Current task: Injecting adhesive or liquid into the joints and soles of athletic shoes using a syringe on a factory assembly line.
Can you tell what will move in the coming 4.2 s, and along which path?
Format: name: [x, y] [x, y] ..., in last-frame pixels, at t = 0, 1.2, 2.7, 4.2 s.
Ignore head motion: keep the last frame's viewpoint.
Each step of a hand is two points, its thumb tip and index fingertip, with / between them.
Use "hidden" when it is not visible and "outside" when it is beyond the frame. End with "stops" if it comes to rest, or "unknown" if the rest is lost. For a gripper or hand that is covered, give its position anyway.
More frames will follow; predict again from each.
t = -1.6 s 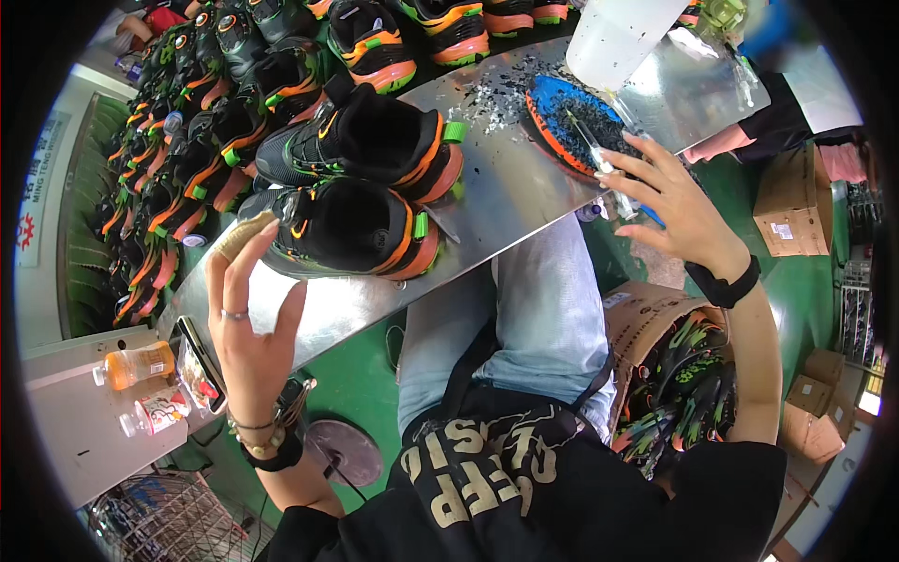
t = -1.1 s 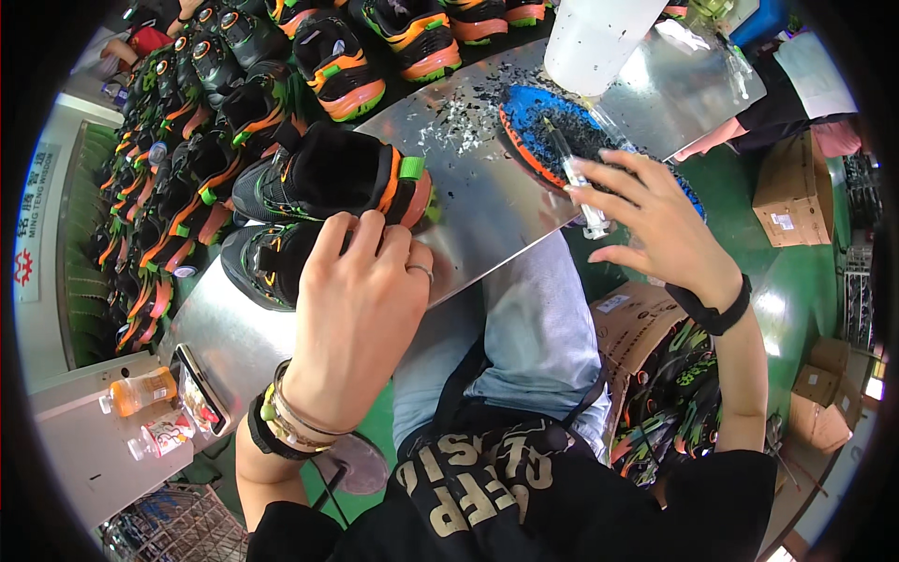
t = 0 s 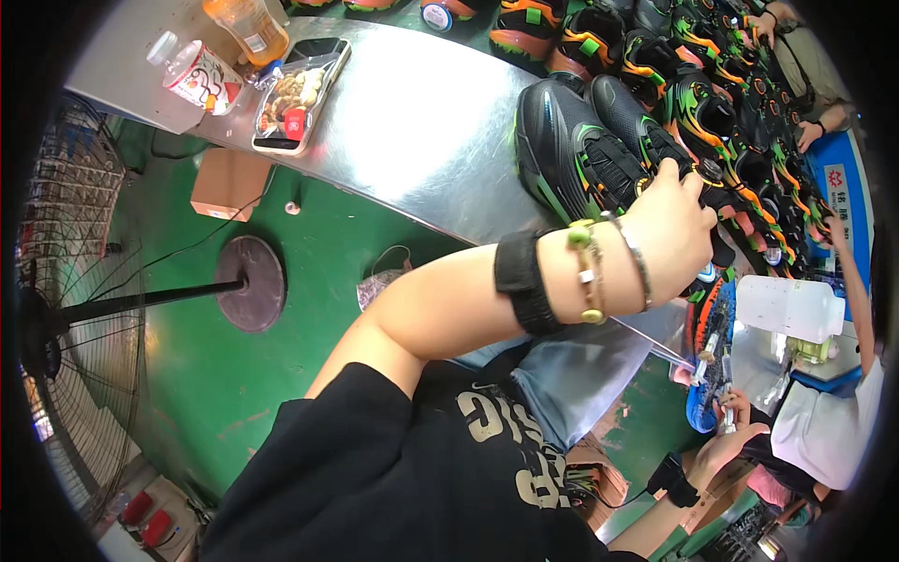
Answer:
black, green and orange sneaker with round tag: [597, 176] [598, 319] [577, 333] [644, 278]
clear syringe with yellow needle: [726, 407] [706, 413] [695, 398] [694, 357]
left hand: [671, 280]/[681, 252] [582, 366]/[618, 387] [600, 386]/[608, 397] [638, 290]/[662, 268]
right hand: [766, 425]/[729, 408] [735, 469]/[695, 418] [765, 423]/[717, 463] [720, 422]/[678, 437]

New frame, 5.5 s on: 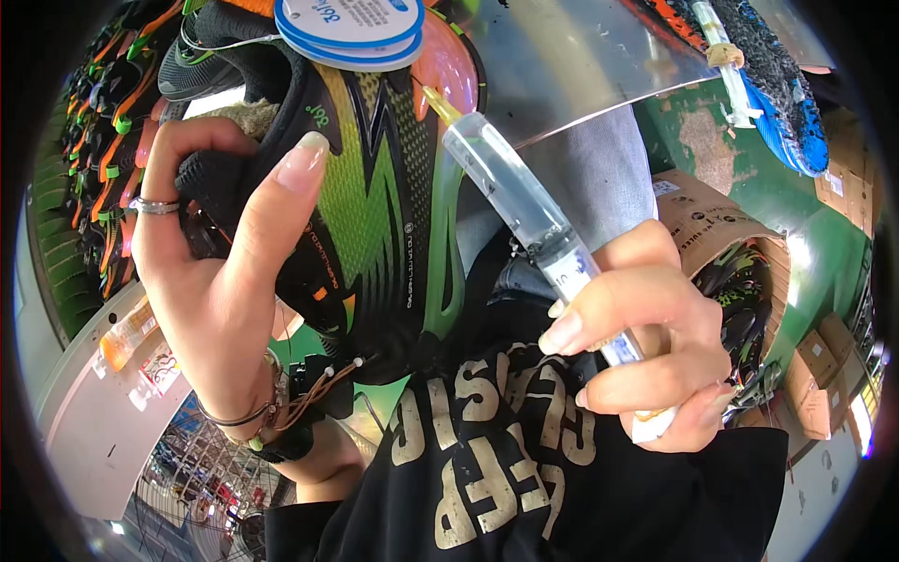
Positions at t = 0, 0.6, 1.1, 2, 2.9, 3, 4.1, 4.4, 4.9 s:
black, green and orange sneaker with round tag: [344, 183] [347, 188] [331, 197] [370, 177] [387, 159] [388, 161] [388, 185] [396, 181] [215, 201]
clear syringe with yellow needle: [548, 239] [536, 279] [581, 84] [532, 311] [671, 378] [695, 290] outside outside hidden
left hand: [289, 160]/[258, 149] [276, 156]/[248, 149] [224, 165]/[212, 163] [269, 149]/[248, 157] [281, 134]/[264, 131] [283, 138]/[270, 145] [286, 162]/[254, 183] [304, 155]/[269, 177] [156, 289]/[91, 298]
right hand: [714, 414]/[583, 403] [681, 433]/[579, 420] [773, 53]/[761, 200] [682, 488]/[570, 447] [644, 543]/[602, 468] [636, 464]/[609, 361] [466, 135]/[437, 47] [452, 141]/[429, 67] unknown

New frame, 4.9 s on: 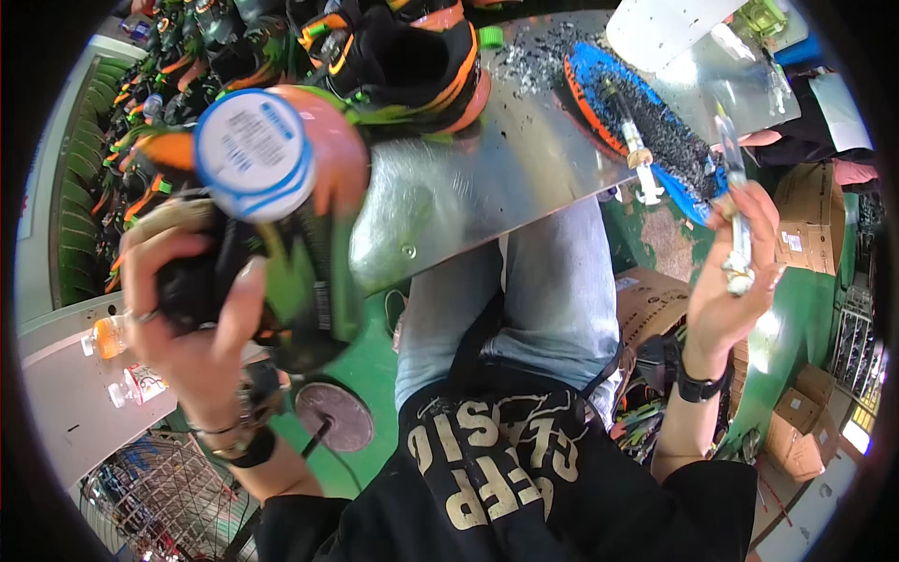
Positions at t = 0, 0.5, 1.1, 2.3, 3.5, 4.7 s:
black, green and orange sneaker: [386, 73] [386, 73] [373, 97] [483, 241] [480, 225] [465, 235]
clear syringe with yellow needle: [736, 190] [713, 212] [721, 226] [706, 247] [598, 203] [651, 317]
left hand: [256, 257]/[201, 236] [205, 277]/[257, 176] [370, 67]/[387, 22] [504, 308]/[549, 295] [520, 315]/[561, 302] [537, 340]/[568, 321]
right hand: [781, 266]/[729, 182] [782, 247]/[745, 180] [787, 287]/[741, 215] [816, 315]/[720, 345] [767, 214]/[642, 329] [784, 341]/[667, 398]

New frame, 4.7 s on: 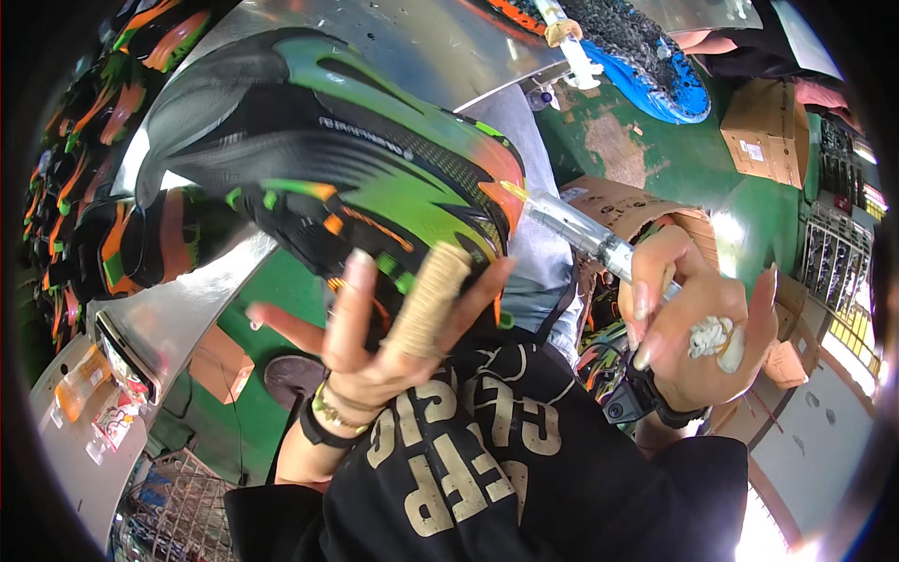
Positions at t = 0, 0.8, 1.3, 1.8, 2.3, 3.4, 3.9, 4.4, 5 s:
black, green and orange sneaker: [344, 176] [336, 223] [338, 197] [379, 183] [387, 184] [356, 48] [372, 19] outside outside
clear syringe with yellow needle: [607, 247] [565, 214] [574, 248] [617, 276] [654, 288] [636, 240] [585, 249] [570, 266] [706, 104]
left hand: [461, 286]/[493, 260] [472, 300]/[490, 301] [472, 279]/[499, 275] [498, 290]/[542, 277] [424, 311]/[482, 286] [415, 68]/[376, 1] outside [561, 4]/outside outside
right hand: [798, 282]/[642, 366] [699, 229]/[578, 303] [741, 273]/[593, 350] [761, 303]/[655, 400] [783, 314]/[696, 418] [759, 448]/[622, 446] [674, 447]/[567, 374] [599, 429]/[530, 368] [708, 151]/[664, 127]

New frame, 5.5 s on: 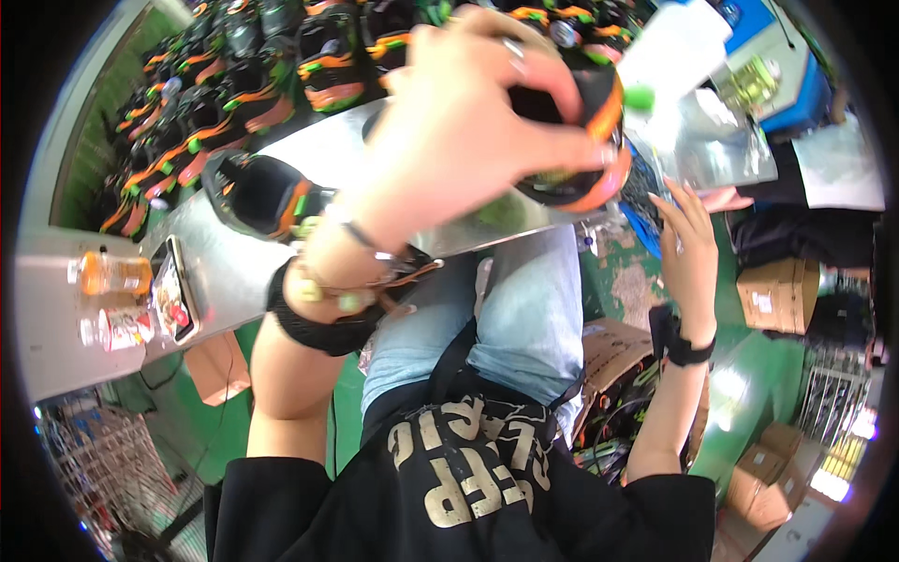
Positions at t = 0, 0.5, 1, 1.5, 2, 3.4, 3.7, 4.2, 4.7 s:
black, green and orange sneaker with round tag: [267, 197] [267, 197] [290, 248] [327, 264] [323, 260] [327, 246] [321, 244] stops
black, green and orange sneaker: [541, 133] [463, 147] [494, 155] [478, 141] stops
clear syringe with yellow needle: [663, 190] [653, 195] [641, 202] hidden hidden hidden hidden hidden hidden
left hand: [581, 156]/[553, 114] [274, 160]/[211, 128] [298, 303]/[246, 284] [311, 335]/[278, 296] [316, 336]/[281, 300] [310, 313]/[294, 289] [313, 318]/[296, 289] [309, 317]/[293, 297] [300, 312]/[296, 304]
right hand: [672, 227]/[660, 197] [551, 219]/[601, 137] [586, 204]/[603, 178] [591, 212]/[645, 181] [371, 243]/[352, 189] [374, 220]/[363, 179] [366, 215]/[354, 176] stops

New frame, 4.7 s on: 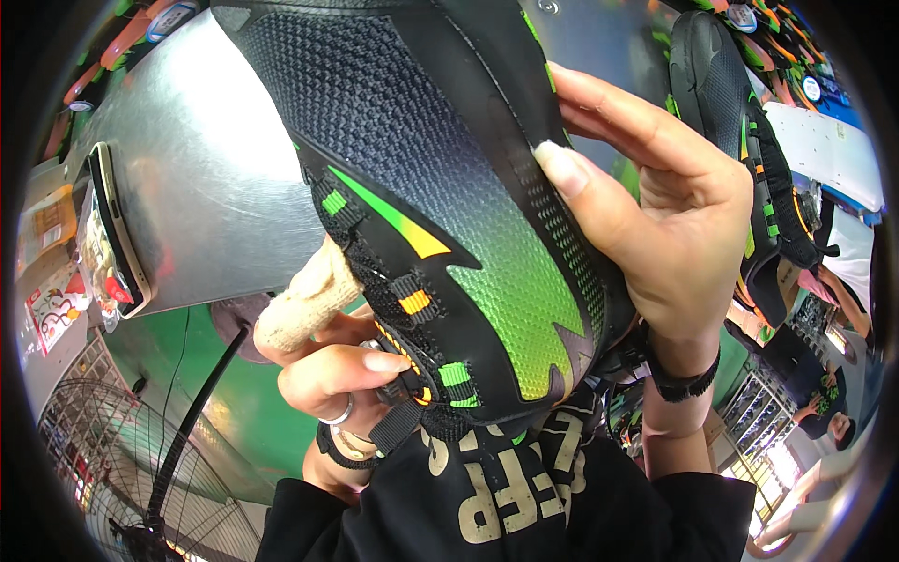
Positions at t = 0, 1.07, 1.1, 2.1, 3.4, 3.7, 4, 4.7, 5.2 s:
black, green and orange sneaker with round tag: [447, 211] [444, 212] [443, 213] [443, 205] [513, 231] [520, 219] [513, 228] [513, 230] [523, 220]
left hand: [403, 384]/[377, 349] [386, 364]/[371, 332] [389, 363]/[373, 338] [406, 344]/[354, 331] [461, 332]/[406, 319] [487, 305]/[414, 313] [477, 301]/[416, 325] [459, 295]/[418, 319] [495, 314]/[412, 323]
right hand: [552, 172]/[553, 76] [551, 163]/[551, 69] [553, 163]/[552, 68] [550, 170]/[540, 68] [722, 296]/[744, 266] [727, 286]/[748, 247] [730, 268]/[737, 241] [692, 261]/[727, 227] [754, 308]/[753, 282]

